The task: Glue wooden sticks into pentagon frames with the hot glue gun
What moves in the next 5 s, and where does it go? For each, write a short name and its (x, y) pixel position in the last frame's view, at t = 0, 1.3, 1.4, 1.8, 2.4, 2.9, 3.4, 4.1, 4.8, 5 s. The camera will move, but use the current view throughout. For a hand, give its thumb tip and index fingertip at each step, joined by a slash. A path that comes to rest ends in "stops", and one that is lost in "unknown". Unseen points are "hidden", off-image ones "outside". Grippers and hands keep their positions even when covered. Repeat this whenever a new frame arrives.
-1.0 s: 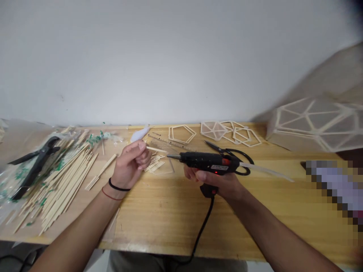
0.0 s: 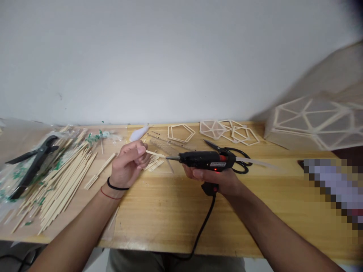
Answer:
black hot glue gun: (208, 162) (208, 160) (208, 160) (206, 159) (204, 155) (198, 148) (198, 148) (207, 141) stops
wooden stick pentagon frame: (159, 162) (157, 158) (157, 158) (156, 156) (156, 156) (162, 156) (162, 157) (169, 148) stops
left hand: (148, 147)/(136, 160) (147, 146)/(135, 158) (147, 146)/(134, 159) (147, 145)/(135, 158) (145, 145)/(135, 159) (150, 141)/(145, 159) (151, 138)/(153, 156) (161, 144)/(158, 150) (163, 145)/(160, 148) (161, 146)/(158, 151)
right hand: (191, 172)/(195, 175) (193, 168)/(194, 171) (193, 168)/(195, 172) (191, 168)/(196, 175) (189, 164)/(191, 170) (183, 152)/(181, 156) (179, 158)/(181, 156) (189, 146)/(190, 145) stops

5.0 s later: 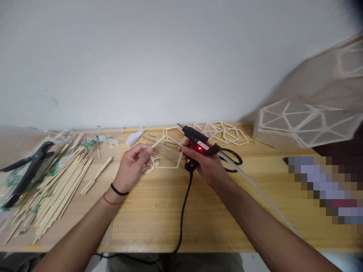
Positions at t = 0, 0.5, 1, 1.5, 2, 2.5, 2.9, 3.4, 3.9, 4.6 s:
black hot glue gun: (199, 141) (196, 143) (200, 140) (200, 140) (203, 137) (207, 143) (203, 152) (202, 151) (202, 145) (202, 142)
wooden stick pentagon frame: (166, 152) (165, 152) (169, 147) (168, 147) (170, 147) (157, 142) (154, 136) (152, 135) (162, 145) (165, 145)
left hand: (156, 148)/(154, 154) (154, 148)/(153, 152) (162, 153)/(156, 160) (161, 155)/(152, 148) (159, 156)/(161, 157) (148, 147)/(149, 147) (146, 149)/(148, 150) (147, 150)/(149, 150) (158, 160)/(164, 160) (162, 163)/(167, 164)
right hand: (181, 148)/(183, 146) (180, 146)/(181, 149) (184, 141)/(185, 146) (183, 143)/(184, 146) (188, 138)/(187, 145) (191, 145)/(190, 151) (186, 155)/(187, 161) (185, 155)/(187, 160) (182, 148)/(188, 156) (182, 152)/(190, 151)

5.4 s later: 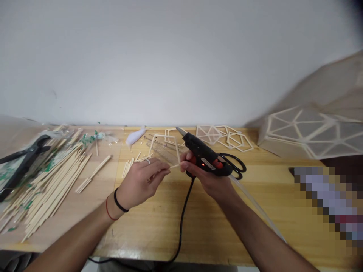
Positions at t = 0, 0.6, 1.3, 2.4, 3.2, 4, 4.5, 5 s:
black hot glue gun: (204, 155) (206, 160) (205, 163) (205, 162) stops
wooden stick pentagon frame: (164, 153) (157, 143) (155, 142) (155, 142) (163, 145) stops
left hand: (167, 170)/(170, 171) (162, 160)/(162, 161) stops
right hand: (176, 165)/(185, 160) (184, 164)/(185, 164) (183, 167)/(186, 173) (183, 166)/(190, 173) (182, 165)/(185, 170) (181, 168)/(185, 172) (182, 166)/(182, 168) (181, 168)/(181, 168)

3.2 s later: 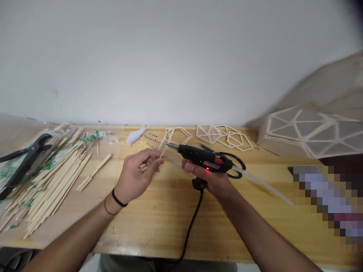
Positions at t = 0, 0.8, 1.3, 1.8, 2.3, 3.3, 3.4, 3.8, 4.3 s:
wooden stick pentagon frame: (163, 144) (165, 143) (165, 143) (163, 143) (157, 141) (154, 141) (155, 141) (158, 141) (160, 142)

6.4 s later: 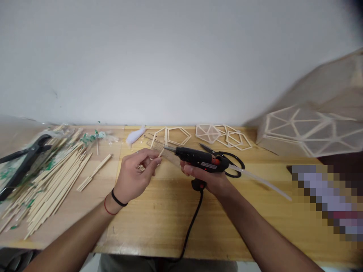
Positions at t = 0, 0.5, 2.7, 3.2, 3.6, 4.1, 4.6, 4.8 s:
wooden stick pentagon frame: (158, 142) (158, 142) (164, 142) (161, 142) (155, 140) (153, 139) (147, 138) (144, 138)
right hand: (181, 167)/(182, 167) (183, 164)/(183, 165) (183, 163)/(183, 166) (183, 162)/(189, 169) (182, 163)/(185, 166) stops

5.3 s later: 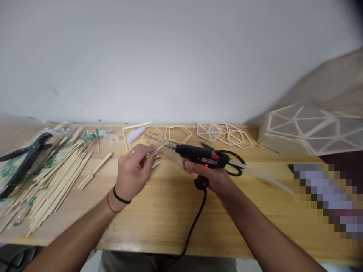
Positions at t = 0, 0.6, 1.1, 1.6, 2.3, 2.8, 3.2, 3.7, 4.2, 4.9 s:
wooden stick pentagon frame: (143, 138) (144, 138) (144, 138) (143, 139) (148, 135) (163, 141) (166, 152) stops
left hand: (156, 153)/(158, 153) (155, 152)/(158, 153) (156, 152)/(157, 153) (156, 152)/(157, 152) (155, 152)/(157, 154) (155, 152)/(158, 154) (153, 150)/(157, 155) (152, 150)/(158, 152) stops

